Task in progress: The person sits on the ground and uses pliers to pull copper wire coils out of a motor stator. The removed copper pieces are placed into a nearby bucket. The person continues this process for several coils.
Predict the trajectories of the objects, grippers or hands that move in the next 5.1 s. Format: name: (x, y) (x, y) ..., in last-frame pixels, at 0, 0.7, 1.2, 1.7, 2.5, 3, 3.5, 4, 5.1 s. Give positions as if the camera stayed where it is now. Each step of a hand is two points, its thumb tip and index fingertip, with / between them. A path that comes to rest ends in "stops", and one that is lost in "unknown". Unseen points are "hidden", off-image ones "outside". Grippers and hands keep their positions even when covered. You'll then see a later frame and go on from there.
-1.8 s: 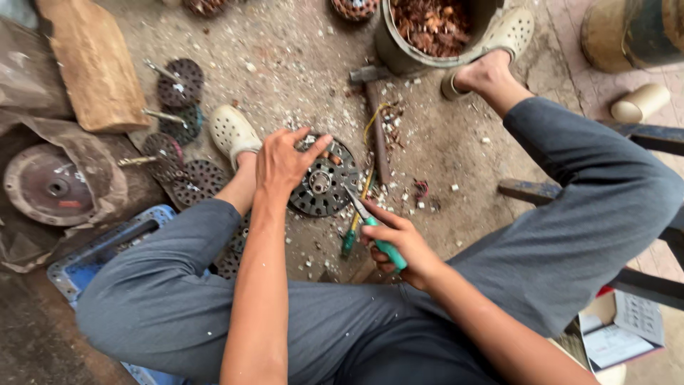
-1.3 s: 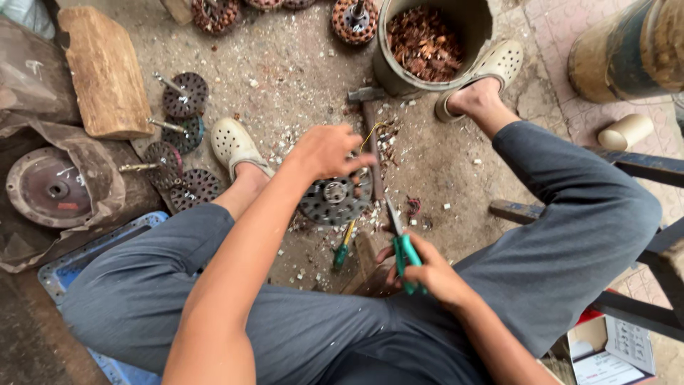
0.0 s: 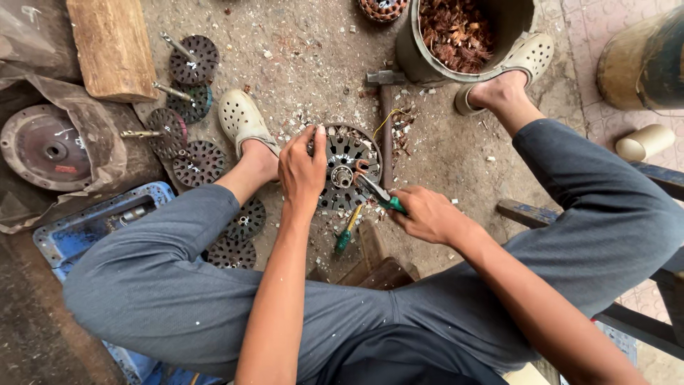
green-handled needle-nose pliers: (390, 200) (393, 197) (437, 178) (487, 90) (422, 184) (408, 183) (399, 156) (412, 163) (399, 182)
bare slotted steel stator: (341, 173) (341, 170) (344, 166) (336, 151) (342, 163) (343, 160) (345, 159) (349, 158) (351, 155)
small copper coil piece: (362, 167) (362, 167) (424, 140) hidden hidden hidden hidden hidden hidden
left hand: (320, 129)/(310, 126) (320, 126)/(310, 124) (324, 122)/(314, 119) (313, 107)/(306, 105) (314, 125)/(305, 118) (336, 122)/(307, 115) (364, 131)/(338, 103) (366, 128)/(341, 102) (371, 125)/(344, 99)
right hand: (394, 211)/(397, 204) (390, 209)/(387, 191) (431, 189)/(432, 169) (480, 114)/(488, 96) (418, 179)/(423, 156) (405, 200)/(397, 156) (411, 170)/(378, 156) (421, 189)/(387, 162) (407, 200)/(392, 159)

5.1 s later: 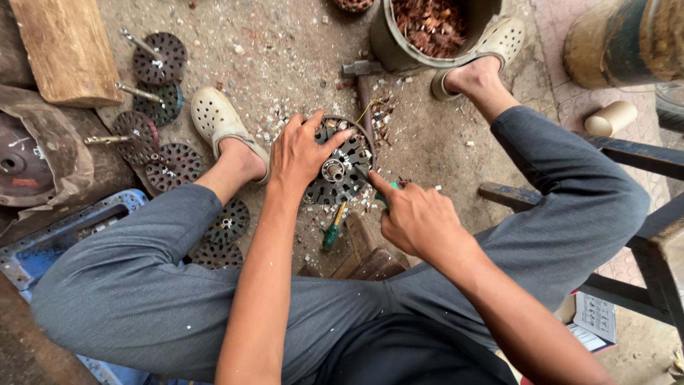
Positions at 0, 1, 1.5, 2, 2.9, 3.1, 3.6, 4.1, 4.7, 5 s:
green-handled needle-nose pliers: (383, 190) (389, 197) (380, 187) (388, 170) (387, 171) (387, 161) (422, 203) (437, 192) (508, 222) (517, 249)
bare slotted steel stator: (333, 168) (331, 167) (332, 166) (333, 166) (328, 165) (329, 166) (327, 169) (328, 169) (370, 183) (362, 209)
left hand: (349, 136)/(320, 112) (344, 136)/(313, 116) (342, 134)/(312, 113) (344, 132)/(313, 112) (340, 131)/(312, 110) (342, 131)/(313, 110) (315, 106)/(300, 95) (314, 168)/(314, 173) (351, 206)/(340, 193) (352, 228)/(338, 210)
right hand: (392, 208)/(373, 168) (391, 228)/(377, 185) (384, 209)/(370, 170) (408, 189)/(368, 162) (403, 195)/(366, 160) (410, 179)/(362, 156) (407, 228)/(424, 177) (425, 216)/(437, 174) (470, 233)/(518, 174) (469, 254)/(488, 220)

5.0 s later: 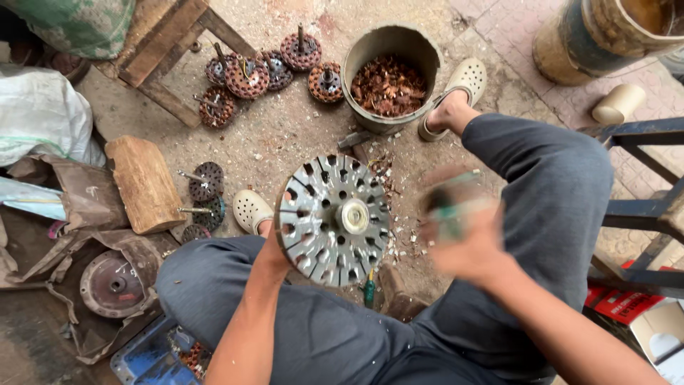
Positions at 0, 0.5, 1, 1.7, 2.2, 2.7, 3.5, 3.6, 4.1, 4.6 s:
green-handled needle-nose pliers: (449, 212) (459, 232) (359, 265) (392, 182) (380, 156) (501, 195) (400, 171) (389, 176) (366, 181) (336, 194)
bare slotted steel stator: (336, 219) (316, 214) (306, 191) (307, 236) (314, 236) (305, 207) (114, 181) (94, 202) (266, 322) (276, 310)
left hand: (331, 235)/(318, 224) (320, 205)/(308, 199) (308, 185)/(296, 184) (321, 207)/(318, 200) (331, 210)/(329, 202) (320, 183)/(299, 191) (121, 193)/(131, 211) (123, 222)/(114, 237) (284, 328)/(275, 339) (290, 320)/(287, 323)
right hand: (415, 227)/(418, 196) (420, 236)/(443, 220) (365, 270)/(371, 242) (410, 194)/(422, 173) (404, 149)/(414, 141) (408, 194)/(424, 189) (388, 209)/(405, 189) (388, 214)/(400, 187) (372, 212)/(386, 183) (348, 217)/(360, 190)

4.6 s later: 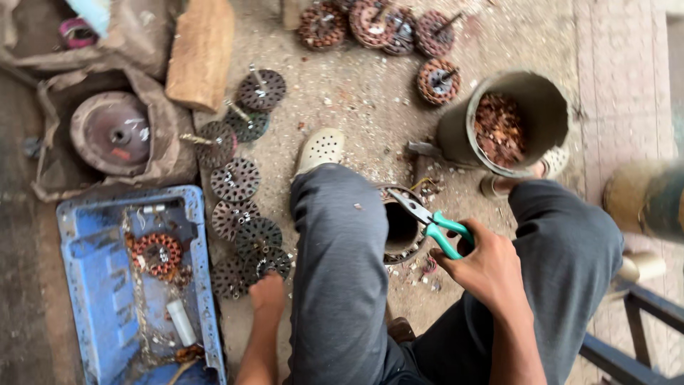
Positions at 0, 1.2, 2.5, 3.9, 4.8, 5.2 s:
green-handled needle-nose pliers: (432, 221) hidden (450, 292) (426, 276) (426, 275) (420, 284)
copper-wound motor stator: (438, 80) (450, 89) (390, 235) (380, 222) (382, 222) (383, 228)
left hand: (272, 278)/(267, 278) (462, 88)/(460, 78) (398, 243)/(399, 234) (390, 184)/(384, 188) stops
right hand: (434, 253)/(456, 232) (515, 187)/(521, 185) (457, 321)/(445, 281) (433, 291)/(432, 278) (417, 291)/(428, 290) (411, 296)/(417, 301)

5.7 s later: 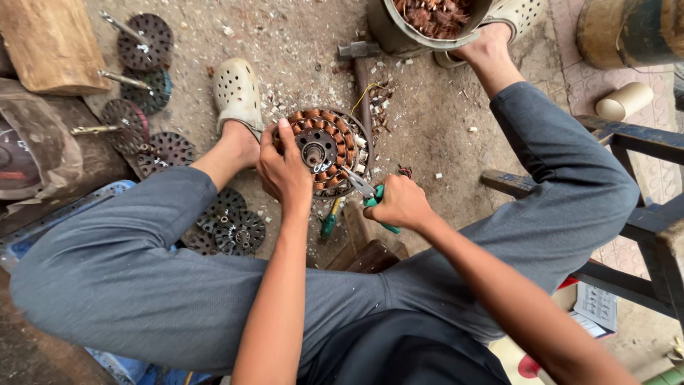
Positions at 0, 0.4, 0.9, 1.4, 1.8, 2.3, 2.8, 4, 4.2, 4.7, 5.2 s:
green-handled needle-nose pliers: (374, 197) (379, 200) (370, 196) (373, 198) (382, 182) (382, 186) (386, 184) (382, 176) (386, 177) (390, 181) (384, 186)
left hand: (279, 122)/(279, 125) (282, 121)/(280, 120) (284, 116)/(284, 118) (297, 114)/(283, 118) (294, 114)/(285, 118) (293, 113)/(279, 116) (304, 115)/(284, 118) (300, 115)/(282, 117) stops
right hand: (372, 211)/(390, 211) (385, 228)/(387, 209) (376, 211)/(362, 222) (372, 220)/(375, 212) (387, 196)/(387, 181) (383, 194)/(358, 209) (385, 208)/(380, 198) (391, 181)/(381, 166) (386, 191)/(378, 165) (409, 198)/(391, 177) (405, 214)/(382, 179)

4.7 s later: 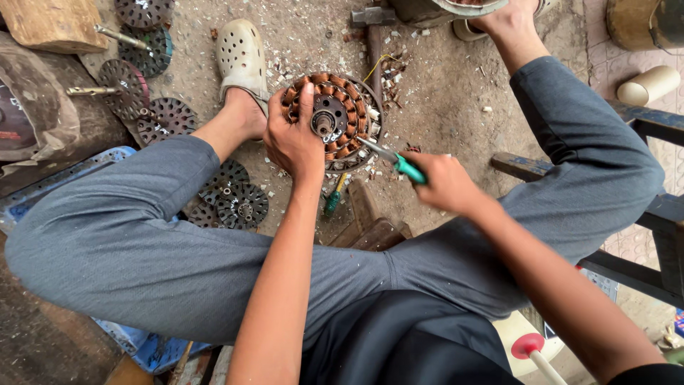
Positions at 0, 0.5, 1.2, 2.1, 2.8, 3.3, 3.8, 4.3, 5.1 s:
green-handled needle-nose pliers: (399, 163) (393, 168) (389, 161) (384, 172) (373, 175) (382, 170) (389, 169) (376, 171) (392, 154)
right hand: (417, 181)/(399, 158) (414, 198)/(391, 161) (409, 176)/(384, 152) (393, 198)/(380, 181) (377, 187)/(371, 194) (379, 189)/(399, 191) (394, 207)/(398, 195) (372, 195)/(371, 204) (390, 186)/(403, 184)

